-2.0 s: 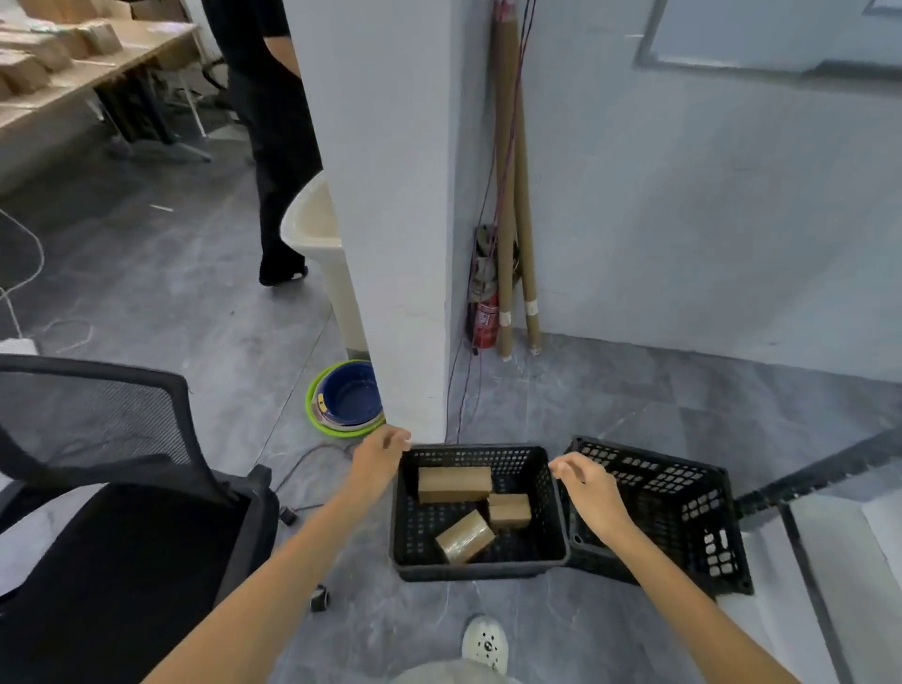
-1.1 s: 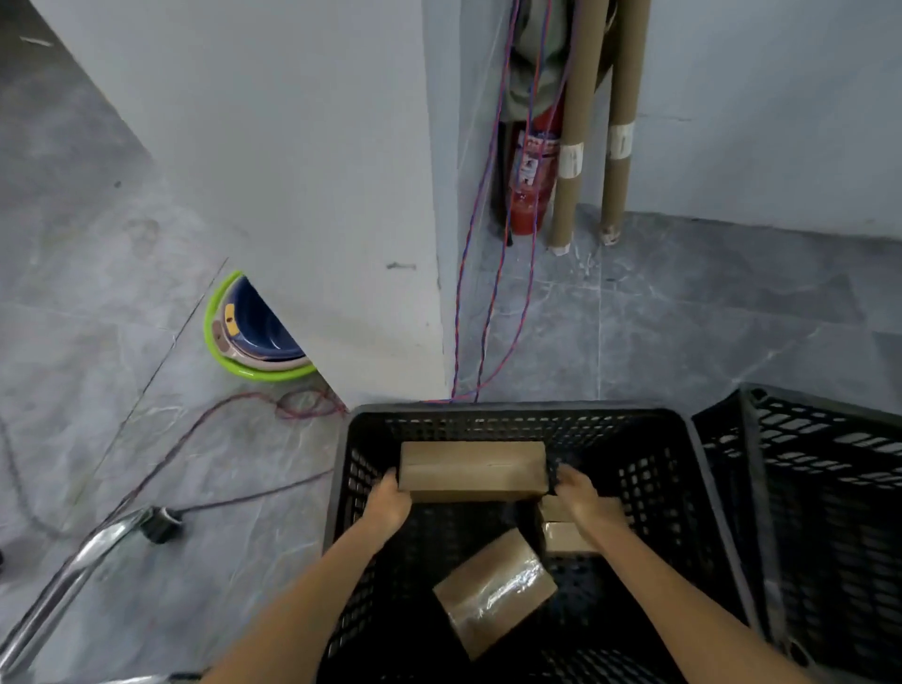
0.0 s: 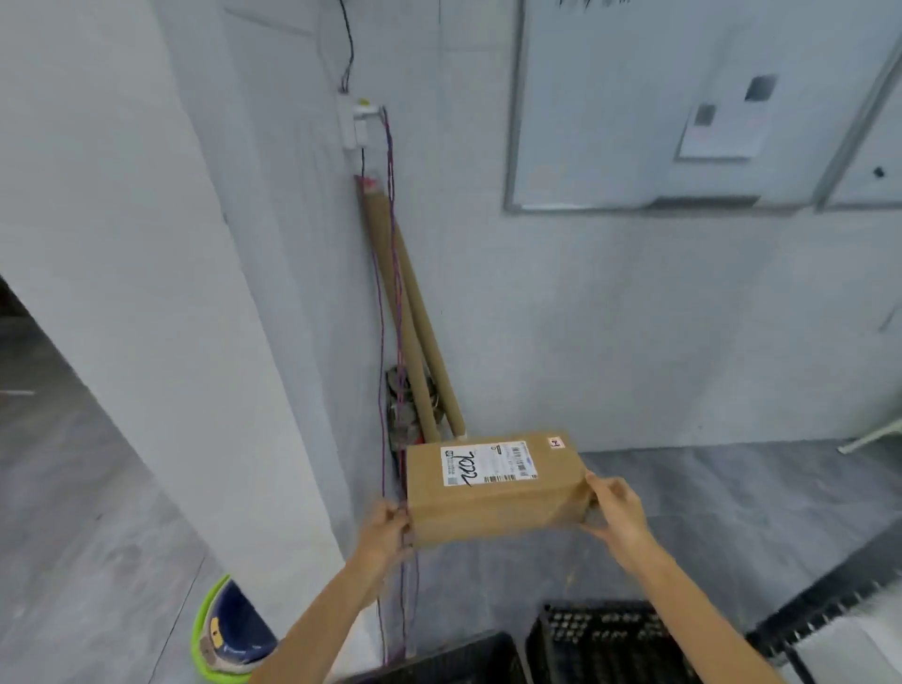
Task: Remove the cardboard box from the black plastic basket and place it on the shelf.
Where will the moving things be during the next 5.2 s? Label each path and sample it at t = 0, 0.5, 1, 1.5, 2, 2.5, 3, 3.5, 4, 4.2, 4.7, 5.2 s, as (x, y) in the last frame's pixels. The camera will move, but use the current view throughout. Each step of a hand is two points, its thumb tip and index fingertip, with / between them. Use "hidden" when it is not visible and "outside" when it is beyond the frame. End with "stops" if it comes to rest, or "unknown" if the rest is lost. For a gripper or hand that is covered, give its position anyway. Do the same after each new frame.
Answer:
long cardboard box marked 7022: (496, 487) (625, 280) (851, 264) outside outside hidden hidden hidden hidden hidden hidden hidden
left hand: (406, 517)/(409, 518) (492, 324)/(461, 304) (721, 382)/(627, 299) outside outside unknown
right hand: (586, 474)/(589, 490) (821, 278)/(836, 296) outside outside unknown

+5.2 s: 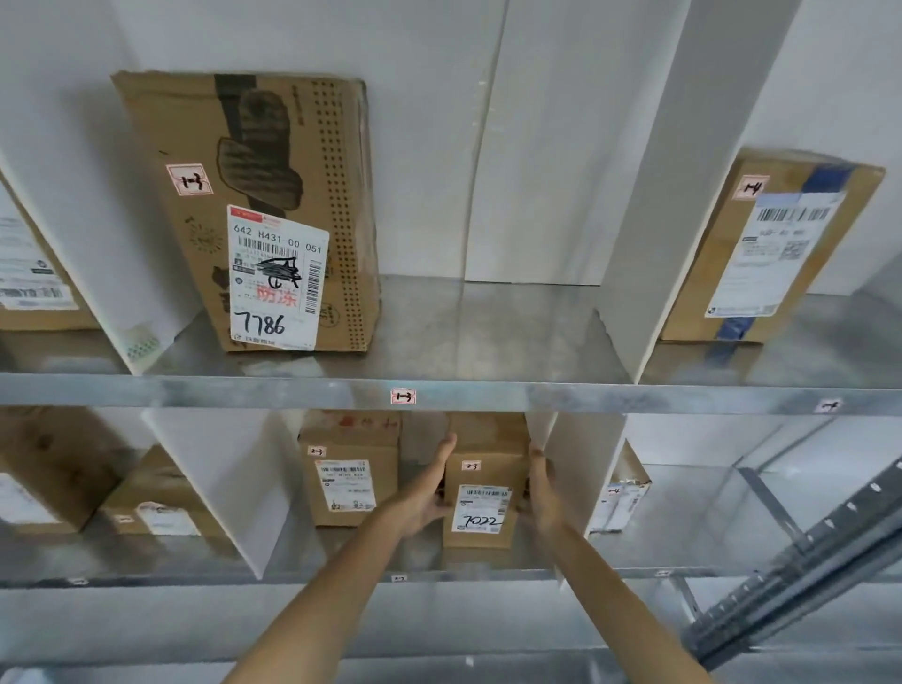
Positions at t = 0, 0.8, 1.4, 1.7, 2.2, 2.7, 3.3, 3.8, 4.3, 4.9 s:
left hand: (457, 436)/(475, 465) (437, 420)/(459, 442) (385, 502)/(381, 491) (148, 630)/(164, 604) unknown
right hand: (529, 441)/(515, 452) (547, 451)/(521, 470) (448, 511)/(433, 555) (292, 601)/(285, 647) outside outside unknown

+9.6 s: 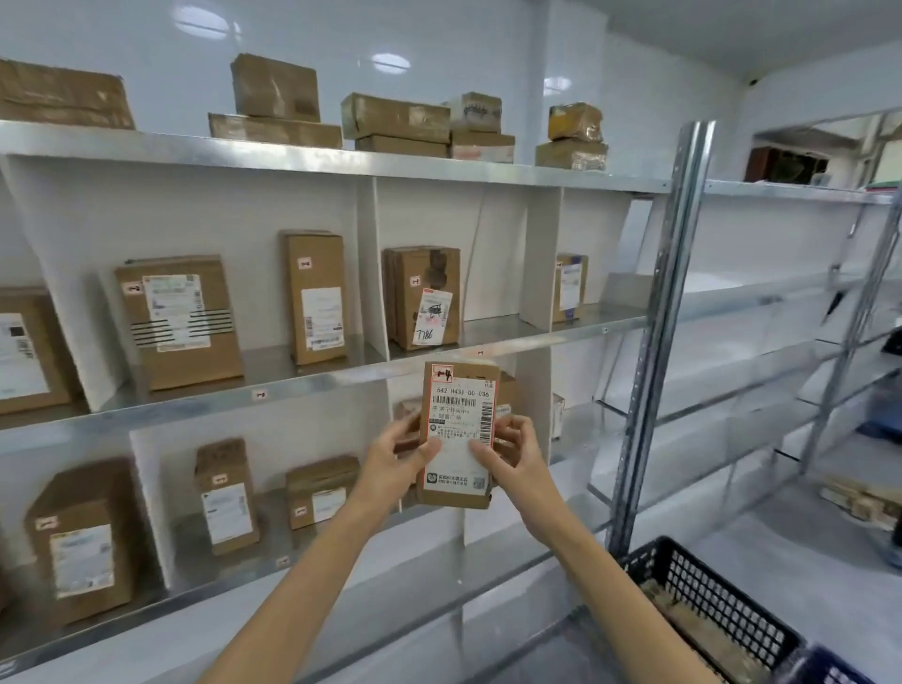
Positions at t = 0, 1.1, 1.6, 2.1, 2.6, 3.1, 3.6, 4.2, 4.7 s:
taped cardboard box with red-edged label: (459, 434) (599, 386) (624, 349) (644, 342) (670, 317) (648, 293) (629, 289) (614, 283) (626, 279)
left hand: (437, 439)/(425, 406) (584, 388)/(571, 366) (612, 350)/(605, 334) (632, 342)/(626, 329) (659, 321)/(651, 305) (640, 299)/(627, 284) (626, 298)/(611, 284) (612, 292)/(599, 281) (609, 298)/(598, 290)
right hand: (471, 442)/(491, 426) (607, 392)/(618, 384) (632, 354)/(642, 350) (651, 346)/(661, 342) (677, 324)/(680, 319) (651, 300)/(656, 289) (636, 296)/(630, 287) (617, 292)/(615, 281) (645, 285)/(642, 276)

